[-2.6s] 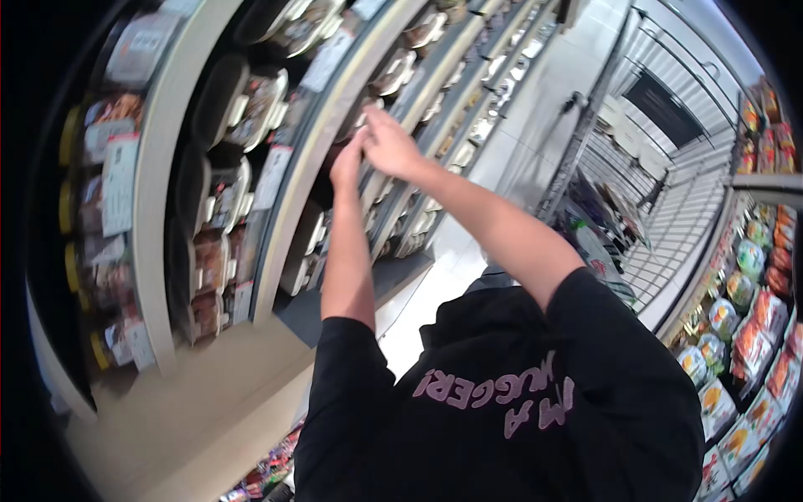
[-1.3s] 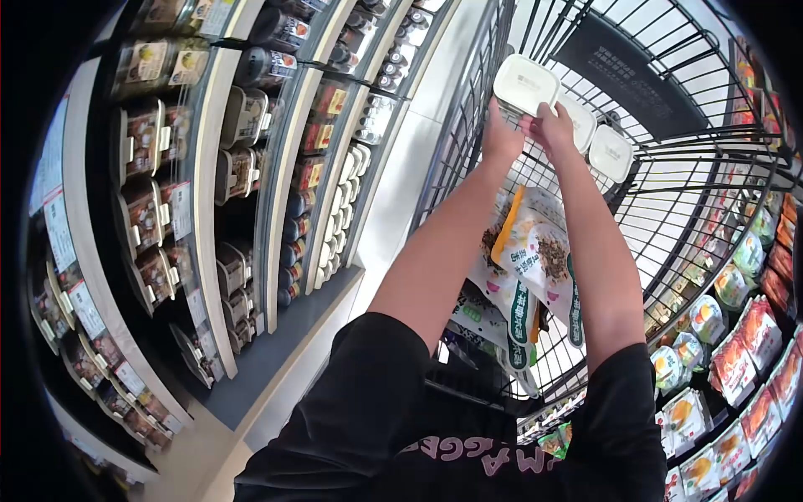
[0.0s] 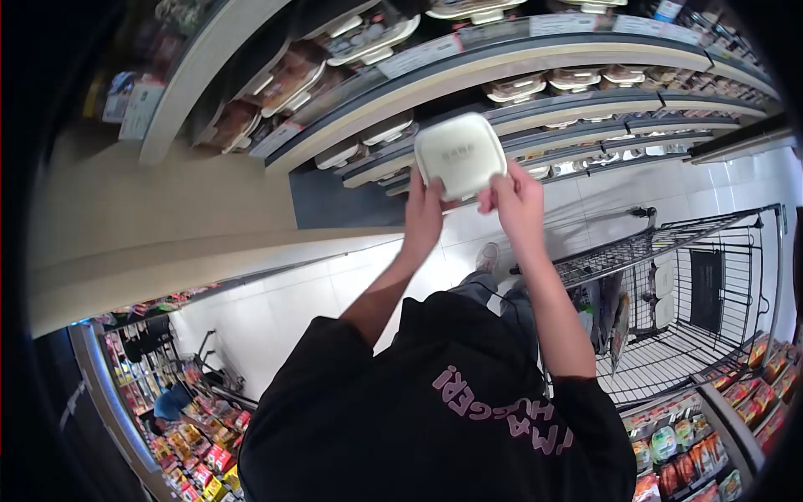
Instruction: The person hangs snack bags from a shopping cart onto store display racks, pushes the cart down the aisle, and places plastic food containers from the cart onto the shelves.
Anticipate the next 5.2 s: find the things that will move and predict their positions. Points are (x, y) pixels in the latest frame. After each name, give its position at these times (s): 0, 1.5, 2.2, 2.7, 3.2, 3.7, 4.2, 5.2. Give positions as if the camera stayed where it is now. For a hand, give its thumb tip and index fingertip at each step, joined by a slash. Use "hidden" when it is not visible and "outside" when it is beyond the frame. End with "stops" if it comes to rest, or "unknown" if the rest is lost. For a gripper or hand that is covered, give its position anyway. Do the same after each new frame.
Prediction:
white-lidded plastic food container: (459, 156) hidden hidden hidden hidden (445, 106) (445, 106) hidden
white-lidded plastic food container: (665, 311) (665, 311) (665, 311) (661, 316) (674, 321) (541, 287) (442, 300) (440, 121)
left hand: (437, 177)/(434, 159) (586, 262)/(599, 254) (654, 309)/(651, 299) (659, 310)/(655, 305) (654, 321)/(652, 319) (502, 308)/(499, 252) (410, 319)/(392, 258) (445, 142)/(420, 113)
right hand: (496, 177)/(485, 165) (634, 284)/(627, 280) (661, 324)/(659, 326) (652, 331)/(651, 336) (666, 349)/(668, 348) (575, 318)/(582, 283) (501, 286)/(468, 278) (470, 113)/(462, 110)

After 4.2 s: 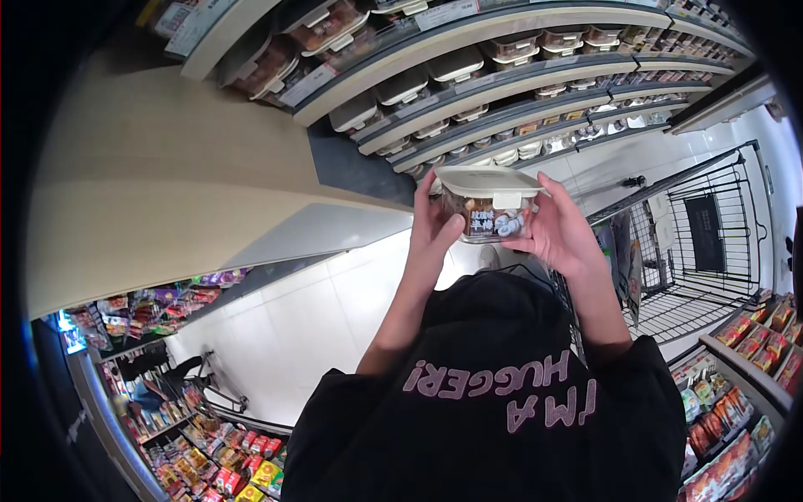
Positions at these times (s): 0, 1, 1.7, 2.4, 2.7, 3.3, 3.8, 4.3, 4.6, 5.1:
white-lidded plastic food container: (489, 201) (458, 72) stops
white-lidded plastic food container: (665, 234) (665, 234) (665, 234) (665, 234) (665, 234) (664, 239) (686, 260) (613, 202) (517, 193) (477, 200)
left hand: (464, 217)/(435, 170) (463, 89)/(438, 69) (488, 117)/(476, 101) (663, 240)/(660, 239) (647, 228)/(643, 228) (659, 233)/(650, 235) (674, 258)/(681, 229) (600, 226)/(583, 155) (514, 229)/(476, 158) (473, 233)/(447, 173)
right hand: (543, 175)/(508, 185) (486, 60)/(477, 62) (536, 107)/(528, 104) (673, 269)/(668, 268) (660, 254)/(657, 256) (670, 252)/(667, 251) (688, 280)/(681, 271) (655, 211)/(632, 209) (573, 186)/(552, 187) (519, 196)/(511, 198)

